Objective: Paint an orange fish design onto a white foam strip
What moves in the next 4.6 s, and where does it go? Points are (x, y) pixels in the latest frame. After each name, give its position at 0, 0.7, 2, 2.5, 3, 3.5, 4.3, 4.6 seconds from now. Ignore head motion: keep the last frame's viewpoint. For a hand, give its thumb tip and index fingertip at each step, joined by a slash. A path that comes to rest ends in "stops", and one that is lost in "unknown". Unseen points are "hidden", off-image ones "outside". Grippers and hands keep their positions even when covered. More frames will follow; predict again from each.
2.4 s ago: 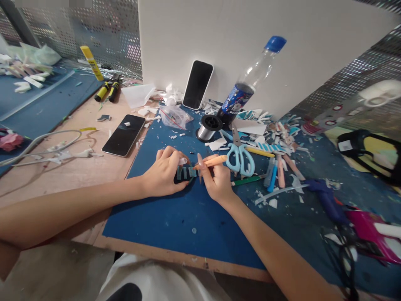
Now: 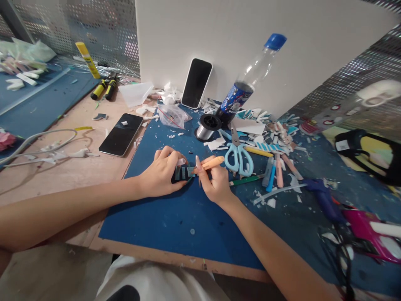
blue segmented foam fish keychain: (184, 173) (184, 173) (186, 174) (186, 174) (186, 174) (186, 174) (196, 193) (222, 225)
orange paint marker: (210, 165) (209, 166) (209, 183) (202, 258) (202, 248) (249, 186) (222, 186) (222, 186)
left hand: (183, 178)/(183, 166) (184, 178)/(183, 165) (176, 189)/(177, 181) (177, 259)/(167, 232) (184, 236)/(173, 221) (170, 177)/(163, 155) (166, 174)/(171, 169) (257, 147)/(257, 151)
right hand: (199, 166)/(198, 171) (197, 168)/(196, 174) (201, 185)/(194, 185) outside/(180, 269) (184, 260)/(178, 247) (236, 184)/(236, 179) (234, 180)/(228, 175) (233, 176)/(227, 175)

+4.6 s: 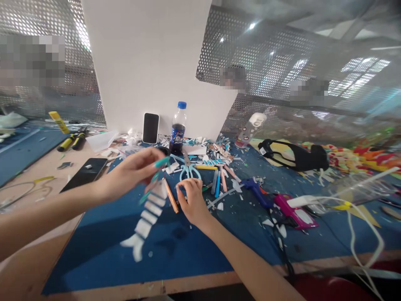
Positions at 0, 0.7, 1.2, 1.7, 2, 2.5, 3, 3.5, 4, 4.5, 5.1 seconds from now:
blue segmented foam fish keychain: (148, 217) (183, 174) hidden hidden hidden hidden hidden hidden hidden hidden hidden
orange paint marker: (170, 196) (170, 196) (170, 196) (170, 196) (170, 196) (170, 196) (170, 196) (173, 201) (177, 210) (159, 253) (169, 200)
white foam strip: (195, 150) (195, 150) (195, 150) (214, 140) (210, 148) (177, 191) (147, 187) (148, 208) (150, 203) stops
left hand: (161, 161)/(163, 163) (177, 175)/(184, 172) (171, 190)/(179, 182) (171, 190)/(177, 185) (171, 190)/(177, 184) (169, 184)/(167, 162) (142, 191)/(146, 183) (135, 247)/(157, 220) (126, 212)/(134, 191) (126, 247)/(125, 241) (140, 208)/(134, 195)
right hand: (180, 189)/(178, 189) (187, 185)/(186, 183) (202, 157)/(203, 142) (212, 144)/(219, 144) (216, 146)/(207, 156) (183, 200)/(178, 205) (171, 205)/(170, 200) (176, 190)/(167, 175) (156, 218)/(163, 216) (146, 267)/(163, 270) (149, 218)/(163, 204)

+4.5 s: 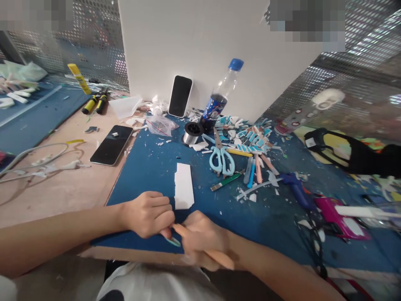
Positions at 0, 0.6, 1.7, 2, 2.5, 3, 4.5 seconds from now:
orange paint marker: (202, 245) (206, 189) (211, 178) (208, 174) (195, 183) (197, 188) (230, 162)
left hand: (168, 232)/(161, 220) (172, 189)/(167, 175) (168, 198)/(166, 195) (165, 177)/(169, 179) (172, 187)/(173, 183) (170, 191)/(174, 190) (186, 213)/(192, 169)
right hand: (191, 258)/(201, 257) (181, 200)/(198, 191) (199, 178)/(201, 168) (198, 181)/(207, 170) (194, 182)/(192, 182) (192, 191)/(192, 189) (220, 150)/(209, 152)

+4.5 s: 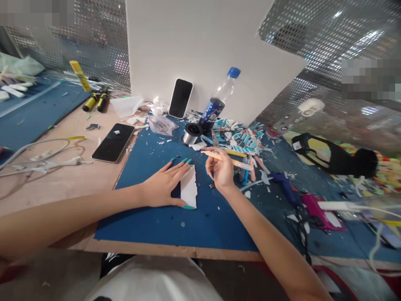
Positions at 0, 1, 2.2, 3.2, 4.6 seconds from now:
orange paint marker: (228, 161) (215, 165) stops
left hand: (188, 208)/(192, 167) (186, 209)/(193, 197) stops
right hand: (220, 149)/(209, 151) (197, 157)/(204, 168) (193, 158)/(203, 169) (190, 163)/(202, 171) (193, 159)/(205, 169)

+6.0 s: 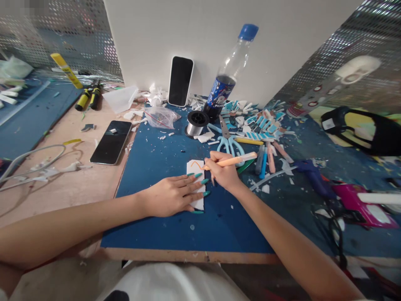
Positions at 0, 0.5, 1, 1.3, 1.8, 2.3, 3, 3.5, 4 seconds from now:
orange paint marker: (230, 161) (240, 165) (265, 166) (245, 177) (255, 188) (270, 189) (277, 188) (270, 183) (252, 178)
white foam strip: (195, 185) (195, 183) (196, 149) (197, 155) (205, 167) (208, 175) (211, 177) (208, 187) (204, 189)
left hand: (195, 210)/(202, 195) (192, 209)/(202, 204) (170, 134)/(168, 126) (177, 143)/(177, 131) (181, 181)/(177, 187) (178, 189)/(174, 198) (185, 195)/(179, 199) (186, 192)/(195, 203) (191, 212)/(205, 211)
right hand: (205, 158)/(220, 168) (214, 149)/(225, 167) (256, 140)/(240, 146) (220, 155)/(220, 161) (239, 158)/(225, 148) (254, 180)/(233, 157) (258, 191)/(236, 162) (251, 179)/(231, 164) (222, 157)/(216, 162)

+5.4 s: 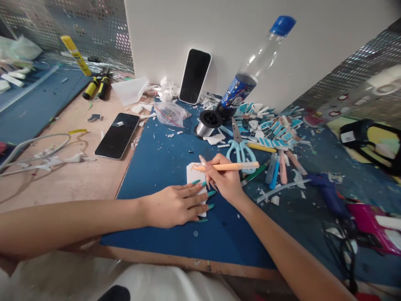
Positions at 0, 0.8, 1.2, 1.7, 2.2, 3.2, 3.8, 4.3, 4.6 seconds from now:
orange paint marker: (226, 166) (224, 169) (224, 168) (224, 168) (224, 169) (227, 168) (232, 167) (235, 167) (240, 165)
right hand: (206, 163)/(211, 172) (201, 166)/(208, 174) (201, 166)/(208, 175) (203, 165)/(209, 175) (201, 166)/(208, 175) (206, 166)/(213, 175) (210, 165)/(218, 174) (213, 165)/(221, 174) (218, 159)/(225, 170)

